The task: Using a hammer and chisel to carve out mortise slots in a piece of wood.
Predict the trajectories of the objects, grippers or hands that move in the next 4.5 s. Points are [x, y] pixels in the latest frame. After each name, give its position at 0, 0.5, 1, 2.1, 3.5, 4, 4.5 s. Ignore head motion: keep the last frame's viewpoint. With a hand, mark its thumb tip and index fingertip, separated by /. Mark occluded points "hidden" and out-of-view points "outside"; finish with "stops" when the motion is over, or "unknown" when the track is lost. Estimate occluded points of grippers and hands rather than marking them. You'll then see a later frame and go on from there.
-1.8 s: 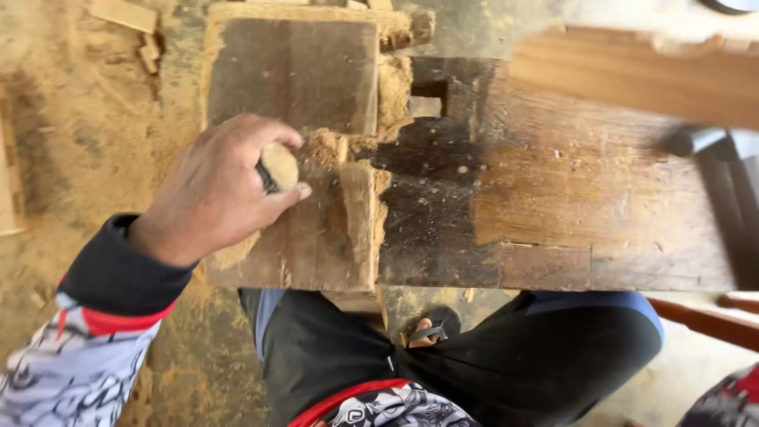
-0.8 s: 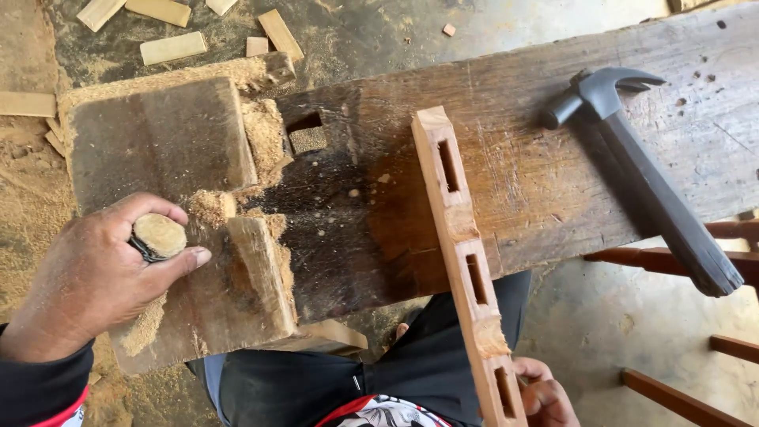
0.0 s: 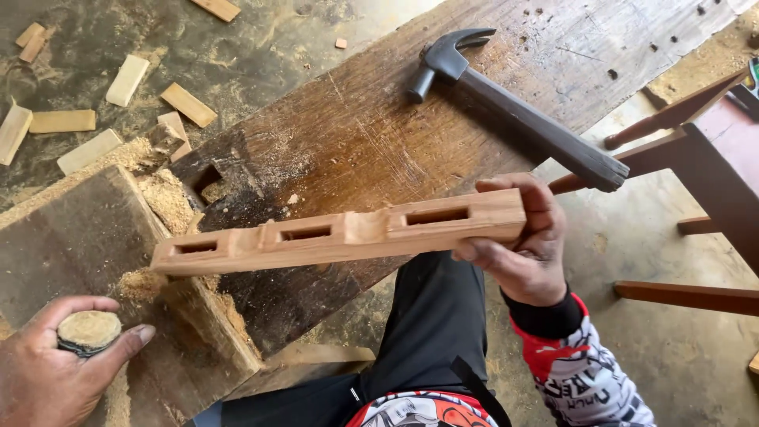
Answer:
wooden-handled chisel: [88, 333] [75, 313] [85, 318] [134, 287] [141, 301] [165, 294] [157, 294]
wooden rail with three mortise slots: [326, 237] [423, 168] [305, 189] [311, 225] [379, 218] stops
left hand: [142, 336]/[116, 317] [130, 321]/[103, 300] [130, 328]/[98, 303] [158, 301]/[137, 282] [178, 307]/[157, 292] [212, 295]/[189, 284] [203, 303]/[179, 292]
right hand: [464, 247]/[486, 189] outside outside/[227, 61] [282, 262]/[278, 205] unknown

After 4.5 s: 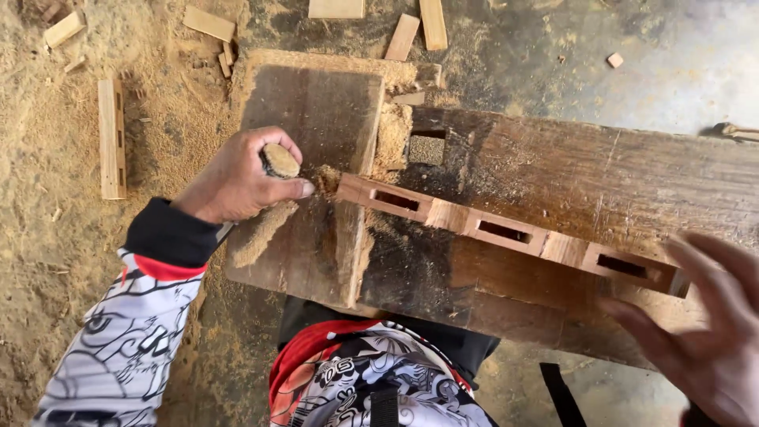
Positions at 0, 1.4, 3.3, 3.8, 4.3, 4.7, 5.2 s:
wooden-handled chisel: [276, 163] [309, 144] hidden [189, 204] [325, 323] [283, 306] [297, 180]
wooden rail with three mortise slots: [508, 234] [533, 264] [493, 180] [475, 212] [381, 226] [405, 219] [545, 175]
left hand: [309, 192]/[293, 170] [334, 173]/[323, 145] unknown

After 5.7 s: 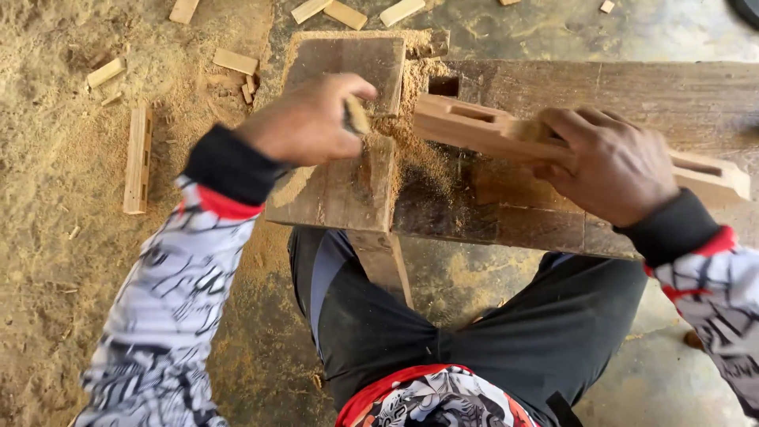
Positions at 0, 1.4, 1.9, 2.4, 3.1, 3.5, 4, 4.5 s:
wooden-handled chisel: [353, 116] hidden [510, 88] [553, 78] [457, 118] [152, 211] [508, 141] [547, 121]
wooden rail with three mortise slots: [575, 148] [567, 163] stops

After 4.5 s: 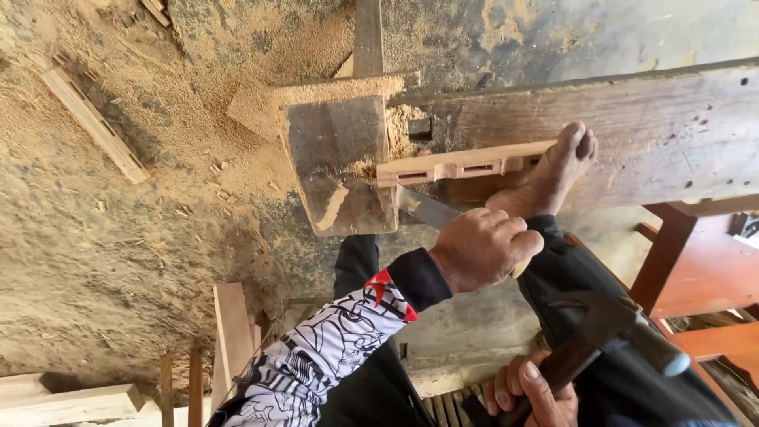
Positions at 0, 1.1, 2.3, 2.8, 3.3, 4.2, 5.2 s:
wooden-handled chisel: [448, 221] [439, 220] [432, 212] [431, 213] [429, 207] [427, 197] [437, 217]
claw hammer: [575, 356] [574, 360] [511, 335] [583, 349] [524, 318] [482, 303] [517, 319]
left hand: [526, 253]/[521, 250] [516, 243]/[501, 238] [509, 232]/[495, 228] [510, 222]/[496, 218] [507, 216]/[493, 211] [496, 212]/[488, 208] [512, 240]/[498, 239]
right hand: [530, 369]/[532, 369] [585, 376]/[534, 346] [553, 326]/[513, 324] [591, 334]/[537, 329] [538, 301]/[505, 302] [508, 282]/[479, 297] [513, 312]/[491, 317]

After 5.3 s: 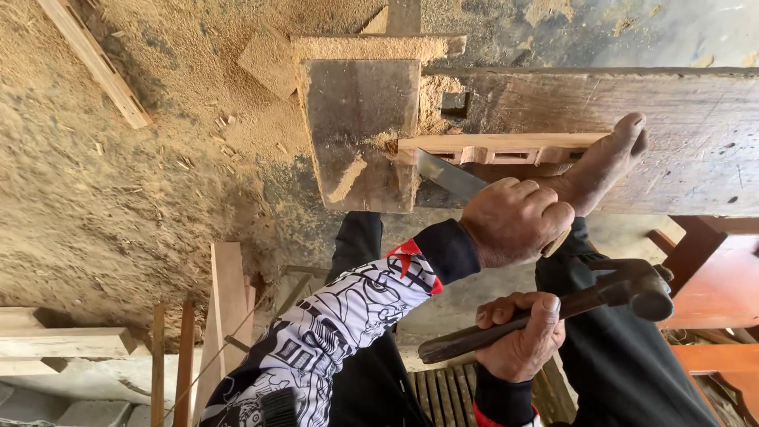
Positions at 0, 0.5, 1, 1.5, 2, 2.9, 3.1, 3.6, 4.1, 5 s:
wooden-handled chisel: [472, 191] [470, 187] [472, 185] [477, 184] [473, 189] [466, 181] [463, 174] [461, 177] [440, 171] [465, 206]
claw hammer: [555, 311] [563, 313] [577, 339] [587, 342] [519, 316] [512, 300] [593, 320] [518, 301] [498, 304] [537, 323]
left hand: [561, 224]/[545, 220] [557, 220]/[545, 214] [554, 224]/[540, 214] [557, 222]/[544, 213] [553, 225]/[542, 212] [550, 201]/[536, 195] [550, 195]/[534, 189] [544, 188]/[537, 179] [521, 202]/[518, 191] [535, 233]/[520, 237]
right hand: [552, 303]/[524, 305] [562, 308]/[532, 308] [601, 347]/[539, 317] [627, 361]/[557, 325] [573, 309]/[516, 304] [571, 280]/[520, 288] [635, 321]/[563, 308] [546, 268]/[502, 282] [544, 289]/[496, 298] [574, 334]/[517, 316]

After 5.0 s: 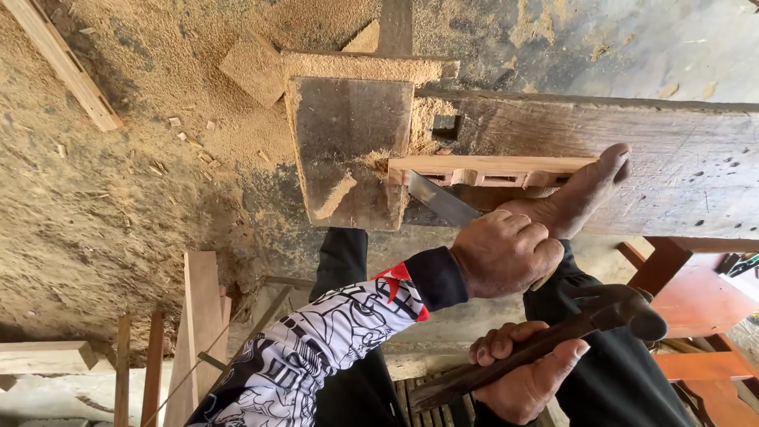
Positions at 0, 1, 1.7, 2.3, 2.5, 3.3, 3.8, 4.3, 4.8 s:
wooden-handled chisel: [470, 221] [467, 214] [470, 212] [461, 207] [462, 207] [566, 245] [541, 254] [554, 228] [453, 183]
claw hammer: [546, 342] [555, 348] [534, 348] [494, 321] [502, 340] outside hidden hidden outside
left hand: [548, 250]/[530, 254] [544, 253]/[537, 244] [547, 261]/[542, 248] [540, 252]/[532, 240] [546, 251]/[537, 237] [573, 251]/[587, 235] [548, 256]/[561, 235] [564, 241]/[572, 214] [521, 228]/[536, 204]
right hand: [586, 354]/[524, 333] [589, 363]/[523, 338] [564, 353]/[504, 335] [520, 307]/[479, 311] [549, 328]/[493, 324] unknown

